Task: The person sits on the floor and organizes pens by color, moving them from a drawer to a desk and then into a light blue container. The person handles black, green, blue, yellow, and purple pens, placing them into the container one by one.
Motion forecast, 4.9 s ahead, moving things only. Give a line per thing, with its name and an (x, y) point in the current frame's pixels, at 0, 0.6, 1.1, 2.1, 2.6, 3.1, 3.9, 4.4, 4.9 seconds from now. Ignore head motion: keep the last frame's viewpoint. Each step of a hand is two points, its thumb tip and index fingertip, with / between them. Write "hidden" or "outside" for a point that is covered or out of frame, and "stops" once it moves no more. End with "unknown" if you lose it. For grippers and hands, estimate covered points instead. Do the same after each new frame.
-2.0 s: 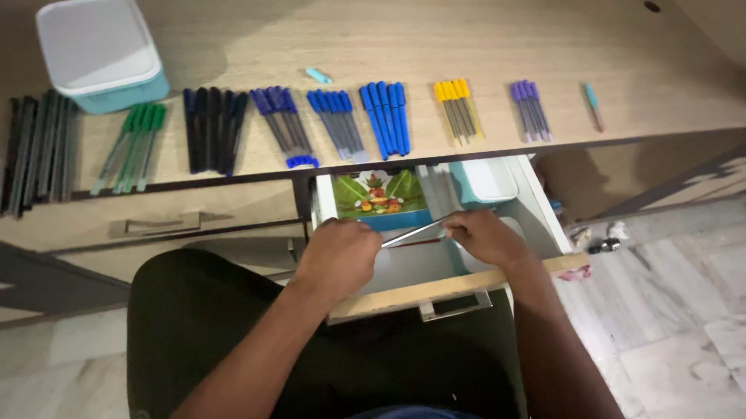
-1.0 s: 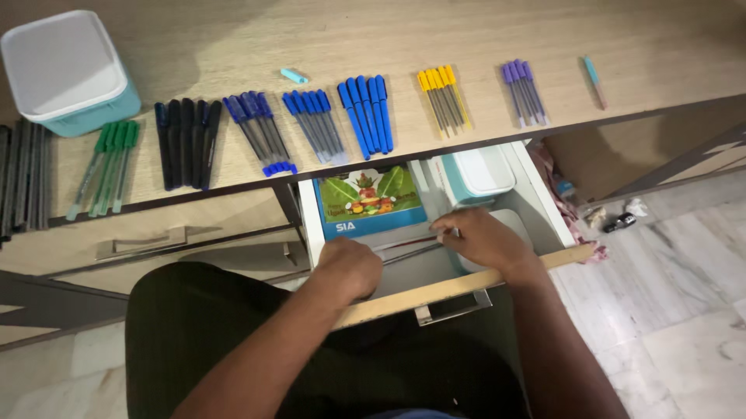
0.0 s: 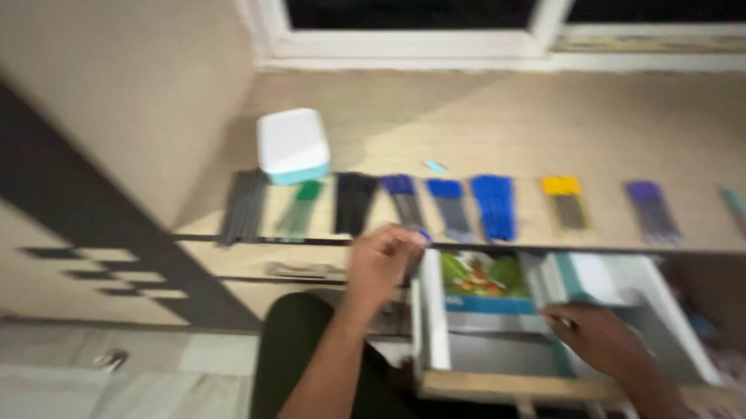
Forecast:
dark grey pencil: hidden (223, 206) (225, 207) (203, 158) (527, 293) (538, 315) (549, 339) (547, 359) (557, 350)
left hand: (415, 240)/(419, 241) (201, 247)/(206, 247) (217, 239)/(218, 237) (231, 225)/(219, 213) (490, 290)/(494, 276) (575, 314)/(584, 302) (516, 337)/(522, 334) (511, 364)/(510, 364) (530, 353)/(537, 354)
right hand: (546, 324)/(543, 312) (375, 376)/(367, 356) (375, 391)/(372, 367) (407, 353)/(406, 351) (547, 306)/(556, 272) (556, 334)/(563, 324) (596, 303)/(613, 286) (578, 315)/(581, 303) (579, 321)/(574, 315)

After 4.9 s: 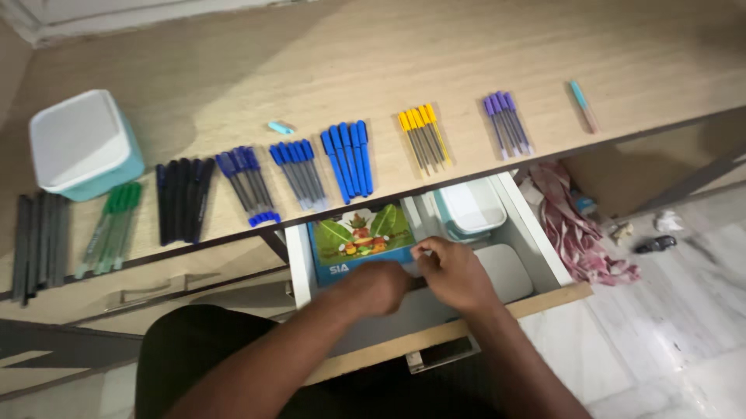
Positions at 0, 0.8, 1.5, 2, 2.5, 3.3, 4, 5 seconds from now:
dark grey pencil: (22, 244) (22, 244) (22, 244) (21, 247) (116, 165) (376, 277) (397, 304) (390, 297)
left hand: (391, 297)/(400, 293) (307, 255)/(310, 248) outside outside (89, 278)/(68, 235) (340, 299)/(343, 275) (349, 320)/(354, 318) (352, 333)/(358, 332)
right hand: (417, 256)/(416, 249) (352, 301)/(352, 284) (220, 399)/(216, 375) (223, 400)/(221, 374) (236, 343)/(238, 322) (391, 305)/(386, 286) (419, 266)/(406, 258) (413, 277)/(407, 268)

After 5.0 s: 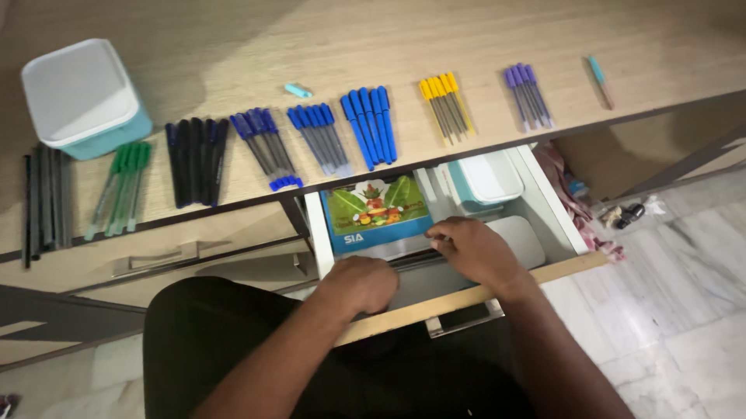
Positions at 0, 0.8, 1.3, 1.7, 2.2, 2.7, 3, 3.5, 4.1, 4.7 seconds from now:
dark grey pencil: (27, 211) (27, 211) (27, 211) (17, 216) (161, 128) (392, 239) (401, 251) (417, 280) (421, 270) (414, 265)
left hand: (374, 297)/(378, 297) (7, 233)/outside (1, 276)/(7, 274) (14, 267)/(10, 259) (162, 256)/(151, 203) (367, 257)/(355, 218) (371, 251)/(376, 230) (394, 279)/(399, 278) (389, 287)/(390, 286) (387, 290)/(385, 296)
right hand: (436, 243)/(430, 235) (390, 267)/(391, 246) (286, 355)/(271, 315) (286, 349)/(276, 318) (312, 293)/(296, 245) (431, 228)/(426, 226) (437, 256)/(433, 241) (457, 240)/(432, 204) (451, 248)/(432, 223) (448, 253)/(433, 234)

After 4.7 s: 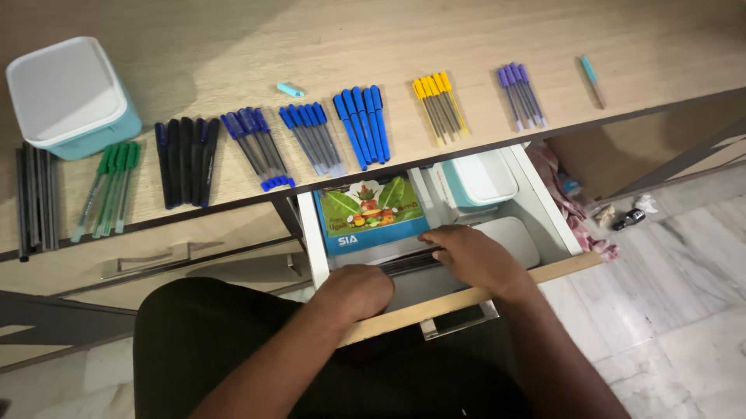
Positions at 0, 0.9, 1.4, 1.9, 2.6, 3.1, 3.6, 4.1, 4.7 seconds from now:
dark grey pencil: hidden hidden hidden outside outside outside (343, 230) (421, 277) (421, 281)
left hand: (375, 295)/(374, 301) (392, 290)/(401, 279) outside outside outside outside (293, 281)/(305, 271) (386, 282)/(388, 284) (376, 287)/(378, 288)
right hand: (437, 256)/(422, 237) (425, 250)/(421, 234) (218, 365)/(215, 334) (234, 388)/(235, 358) (237, 384)/(236, 353) (240, 363)/(237, 341) (452, 187)/(444, 177) (462, 222)/(445, 213) (453, 230)/(443, 222)

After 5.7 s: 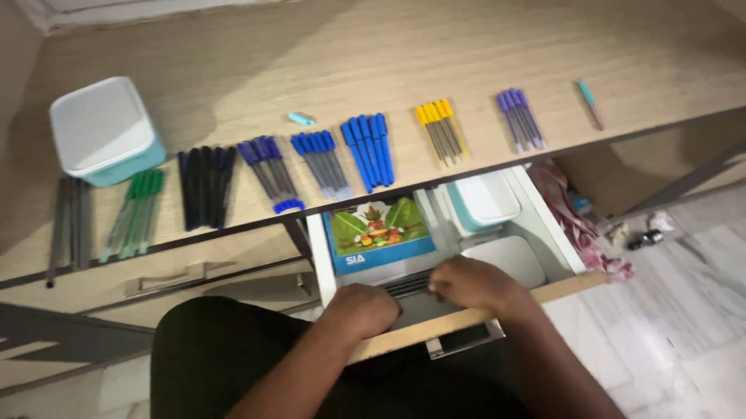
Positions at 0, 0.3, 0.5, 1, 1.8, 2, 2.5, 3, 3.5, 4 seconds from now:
dark grey pencil: (56, 233) (56, 233) (56, 233) (56, 233) (28, 255) (21, 202) (236, 260) (410, 307) (418, 296) (423, 295)
left hand: (393, 315)/(384, 318) (389, 310)/(389, 309) (374, 282)/(378, 283) outside outside outside (306, 304)/(309, 298) (376, 320)/(381, 319) (378, 318)/(384, 317) (394, 317)/(393, 315)
right hand: (432, 288)/(439, 293) (428, 283)/(433, 283) (427, 283)/(426, 280) (278, 348)/(270, 326) (244, 406)/(239, 376) (261, 355)/(257, 345) (430, 247)/(429, 241) (438, 251)/(434, 247) (433, 261)/(429, 256) (428, 268)/(426, 262)

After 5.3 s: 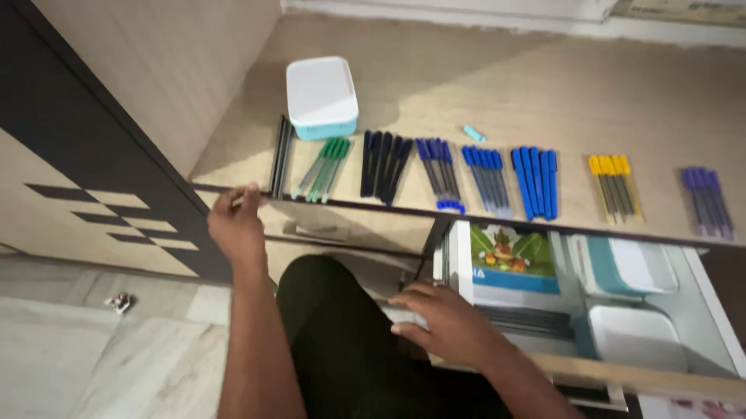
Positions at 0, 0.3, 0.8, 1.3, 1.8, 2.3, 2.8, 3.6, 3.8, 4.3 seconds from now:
dark grey pencil: (276, 155) (276, 155) (254, 161) (407, 129) (534, 285) (552, 300) (550, 338) (544, 336) stops
left hand: (253, 186)/(254, 189) (257, 187)/(253, 191) (247, 193)/(247, 189) (380, 210)/(385, 193) (519, 296)/(515, 273) (519, 293)/(525, 290) (508, 329)/(512, 333) (492, 338)/(486, 345) (490, 340)/(483, 347) (494, 346)/(489, 354)
right hand: (395, 327)/(392, 295) (394, 333)/(395, 313) (394, 333)/(396, 317) (424, 294)/(421, 263) (563, 283)/(554, 277) (568, 317)/(567, 304) (582, 302)/(575, 292) (582, 309)/(574, 299) stops

